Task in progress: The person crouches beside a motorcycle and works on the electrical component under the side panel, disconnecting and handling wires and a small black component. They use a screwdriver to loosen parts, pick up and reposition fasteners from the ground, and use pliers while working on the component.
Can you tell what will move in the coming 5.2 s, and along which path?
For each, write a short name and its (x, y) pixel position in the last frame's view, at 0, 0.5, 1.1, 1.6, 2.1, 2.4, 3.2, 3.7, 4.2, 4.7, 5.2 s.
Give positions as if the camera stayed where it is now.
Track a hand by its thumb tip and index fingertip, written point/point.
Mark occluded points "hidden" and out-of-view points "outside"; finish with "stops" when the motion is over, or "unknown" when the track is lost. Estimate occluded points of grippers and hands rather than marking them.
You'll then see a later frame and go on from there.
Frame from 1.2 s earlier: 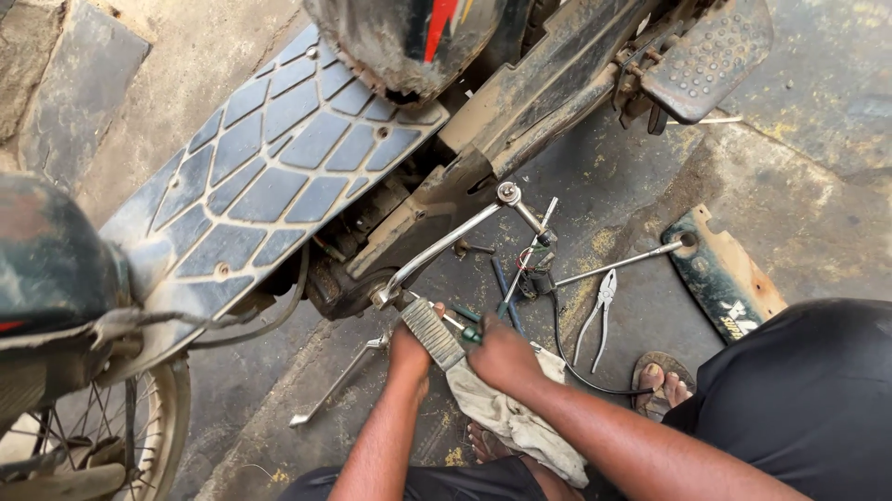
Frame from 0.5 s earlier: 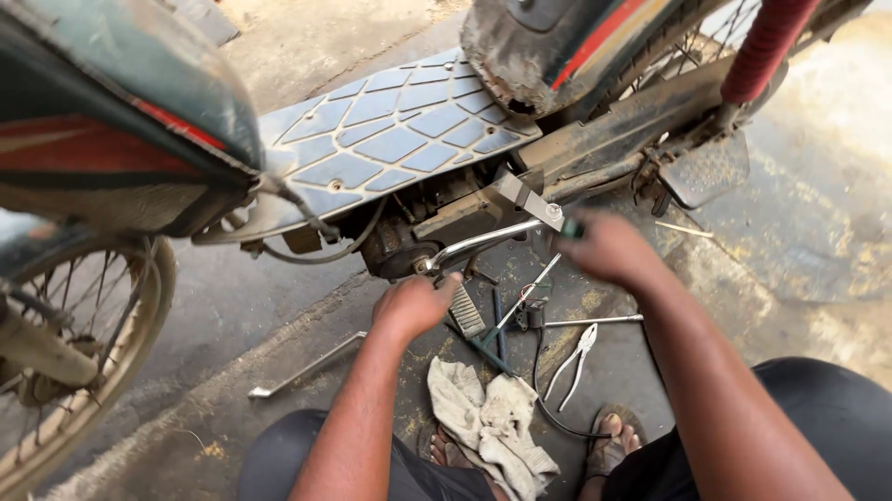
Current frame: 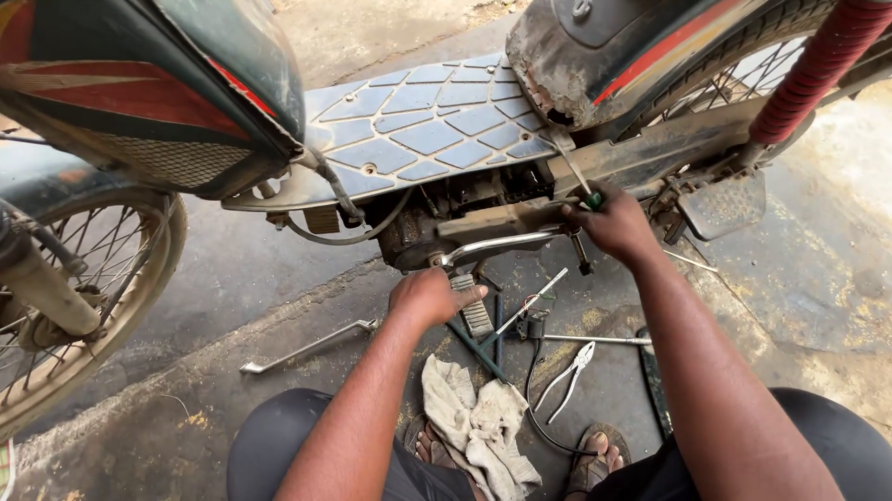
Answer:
green-handled screwdriver: (590, 195) (642, 222) (580, 302) (523, 336) stops
dusty grey engine side cover: (509, 220) (619, 280) (573, 370) (561, 361) stops
off-white rag: (478, 423) (478, 423) (478, 423) (478, 423) (478, 423) (476, 421) (524, 415) (562, 309) (540, 335) (454, 381) (568, 284)
left hand: (487, 295)/(441, 299) (487, 297)/(439, 296) (451, 295)/(433, 305) (421, 314)/(420, 324) (436, 332)/(435, 338) (440, 333)/(439, 334) (449, 327)/(448, 329) (460, 318)/(468, 315) (489, 288)/(553, 284) (467, 277)/(525, 270) (508, 272)/(493, 247)
right hand: (565, 207)/(583, 193) (638, 244)/(638, 230) (576, 321)/(575, 309) (542, 344)/(534, 340) (491, 375)/(485, 356) (480, 432)/(470, 418) (575, 395)/(548, 384) (639, 267)/(588, 247) (496, 371)/(481, 296) (425, 410)/(427, 318) (468, 422)/(463, 380)

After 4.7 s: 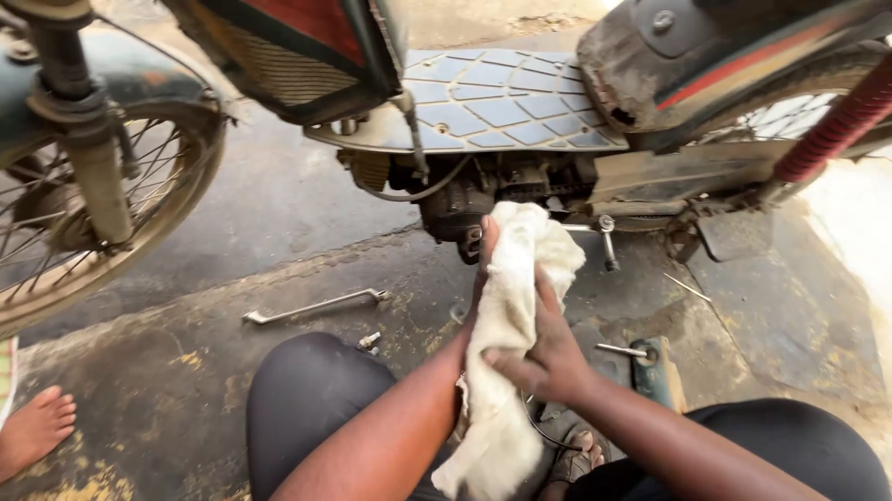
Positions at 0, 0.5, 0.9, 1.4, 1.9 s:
off-white rag: (507, 341) (600, 285) (534, 452) (531, 443) (531, 443)
dark green bar: (492, 332) (492, 332) (492, 332) (476, 324) (452, 395)
thin silver rod tool: (547, 296) (547, 296) (547, 296) (547, 296) (499, 317)
left hand: (543, 241)/(586, 251) (580, 245)/(559, 226) (448, 177)/(453, 177) (460, 205)/(460, 207) (479, 219)/(476, 218)
right hand: (493, 353)/(504, 270) (485, 400)/(482, 361) (486, 451)/(499, 427) (490, 364)/(494, 336) (488, 367)/(486, 365)

